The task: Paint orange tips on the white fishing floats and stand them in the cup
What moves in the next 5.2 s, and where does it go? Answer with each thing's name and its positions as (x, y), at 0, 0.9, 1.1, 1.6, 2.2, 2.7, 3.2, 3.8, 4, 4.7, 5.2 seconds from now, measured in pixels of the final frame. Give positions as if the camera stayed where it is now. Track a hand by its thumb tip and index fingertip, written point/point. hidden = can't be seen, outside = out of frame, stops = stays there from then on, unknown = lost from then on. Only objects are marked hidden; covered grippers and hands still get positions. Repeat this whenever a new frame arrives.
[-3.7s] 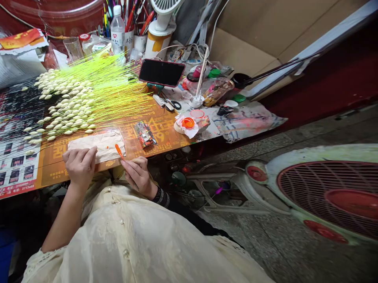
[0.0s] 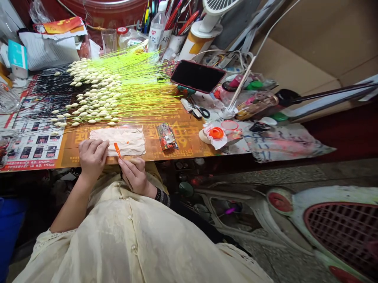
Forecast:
orange-tipped paintbrush: (122, 160) (115, 161) (115, 161) (117, 163) (110, 162) (109, 162) (108, 163) (109, 162) (111, 164) (122, 181) (122, 183)
white fishing float with yellow stem: (99, 144) (95, 145) (95, 145) (95, 145) (92, 146) (91, 146) (92, 146) (92, 146) (92, 146) outside outside
left hand: (106, 148)/(110, 142) (101, 148)/(104, 143) (101, 149)/(104, 142) (100, 149)/(104, 142) (97, 150)/(98, 142) (97, 151)/(98, 143) (97, 150)/(98, 142) (97, 151)/(98, 142) (96, 151)/(98, 142) (18, 176)/(12, 163) outside
right hand: (123, 170)/(120, 161) (118, 172)/(110, 162) (117, 172)/(110, 162) (119, 173)/(113, 164) (113, 173)/(105, 165) (112, 172)/(105, 164) (112, 172)/(105, 163) (112, 172)/(105, 163) (114, 174)/(107, 166) (122, 182)/(114, 177) (120, 182)/(114, 178)

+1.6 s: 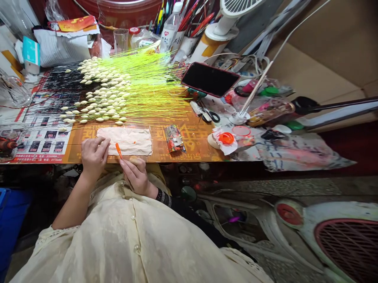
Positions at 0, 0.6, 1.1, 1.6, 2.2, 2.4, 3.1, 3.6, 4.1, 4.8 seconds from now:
orange-tipped paintbrush: (123, 161) (116, 160) (115, 160) (115, 161) (116, 160) (118, 162) (128, 180) (128, 182) (128, 179) (153, 161)
white fishing float with yellow stem: (102, 142) (99, 143) (99, 143) (99, 143) (100, 143) (99, 143) (9, 166) outside hidden hidden
left hand: (107, 146)/(111, 140) (104, 147)/(106, 140) (104, 148)/(106, 140) (103, 148)/(106, 140) (104, 148)/(106, 140) (103, 148)/(105, 140) (28, 167)/(24, 154) outside unknown
right hand: (124, 172)/(120, 162) (118, 172)/(111, 162) (118, 171)/(111, 161) (118, 171)/(112, 160) (118, 170)/(112, 161) (120, 172)/(114, 163) (128, 181)/(121, 176) (125, 180)/(120, 176) (126, 180)/(120, 174) (151, 166)/(149, 156)

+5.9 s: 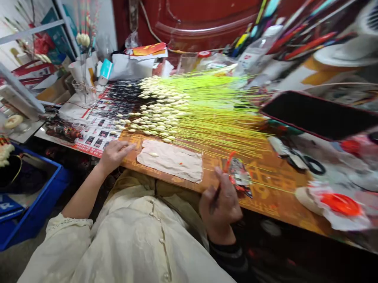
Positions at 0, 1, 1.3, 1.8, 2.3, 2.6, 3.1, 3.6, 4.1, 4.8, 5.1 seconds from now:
orange-tipped paintbrush: (221, 182) (210, 185) (213, 173) (228, 171) outside outside outside outside outside (282, 197) (262, 194)
white fishing float with yellow stem: (154, 155) (114, 141) (116, 131) (153, 144) (158, 144) (160, 144) stops
left hand: (125, 151)/(135, 145) (104, 144)/(112, 143) (105, 144)/(112, 138) (197, 159)/(213, 154) (197, 155)/(210, 151) (195, 154)/(211, 148) (199, 155)/(210, 149) (199, 154)/(210, 150) (199, 155)/(208, 152) stops
right hand: (207, 187)/(222, 175) (201, 186)/(213, 174) (203, 182)/(215, 169) (216, 178)/(237, 162) outside outside outside outside outside (263, 203)/(294, 197) (251, 200)/(258, 187)

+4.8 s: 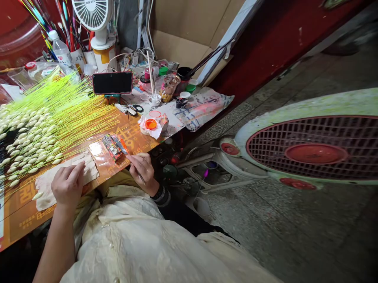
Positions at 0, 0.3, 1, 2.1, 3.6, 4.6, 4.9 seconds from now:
orange-tipped paintbrush: (130, 158) (128, 160) (132, 157) (119, 168) (114, 175) (112, 177) (105, 181)
right hand: (131, 166)/(129, 157) (129, 167)/(123, 159) (132, 164)/(128, 156) (121, 175)/(115, 168) (118, 182)/(110, 174) (115, 184)/(108, 176) (110, 189)/(100, 181)

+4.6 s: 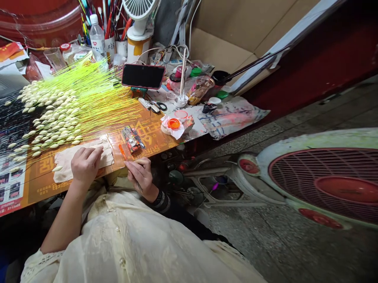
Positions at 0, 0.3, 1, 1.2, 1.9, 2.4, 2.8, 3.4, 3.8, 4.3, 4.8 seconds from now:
orange-tipped paintbrush: (128, 164) (119, 167) (120, 166) (118, 169) (112, 169) (109, 172) (105, 172) (106, 172) (99, 177) (100, 175) (95, 179)
left hand: (100, 153)/(103, 148) (101, 153)/(104, 149) (101, 153)/(103, 149) (98, 154)/(100, 151) (85, 161)/(88, 157) (81, 163)/(83, 160) (80, 165)/(83, 160) (79, 165)/(82, 160) (78, 166)/(81, 161) (78, 167)/(81, 161) (73, 169)/(76, 163)
right hand: (128, 171)/(125, 162) (122, 175)/(116, 166) (122, 175)/(117, 165) (120, 178)/(114, 169) (116, 178)/(109, 168) (114, 182)/(106, 174) (110, 181)/(100, 174) (110, 182)/(102, 174) (104, 185)/(94, 179) (103, 184)/(94, 177) (100, 189)/(89, 183)

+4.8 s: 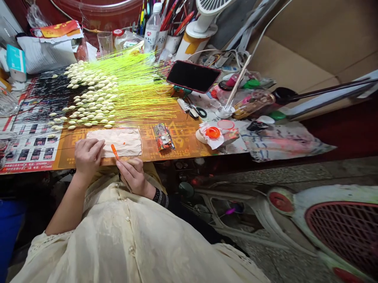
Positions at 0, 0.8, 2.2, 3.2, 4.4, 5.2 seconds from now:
orange-tipped paintbrush: (119, 162) (119, 160) (113, 164) (106, 162) (106, 163) (114, 179)
white fishing float with yellow stem: (92, 144) (92, 143) (88, 146) (86, 147) (88, 146) (80, 153)
left hand: (102, 146)/(105, 141) (100, 147)/(103, 142) (95, 149)/(98, 141) (93, 151)/(94, 142) (93, 151)/(94, 142) (87, 159)/(86, 149)
right hand: (120, 172)/(114, 164) (120, 170)/(114, 161) (115, 173)/(109, 164) (109, 172)/(100, 163) (109, 172)/(101, 163) (117, 181)/(108, 178)

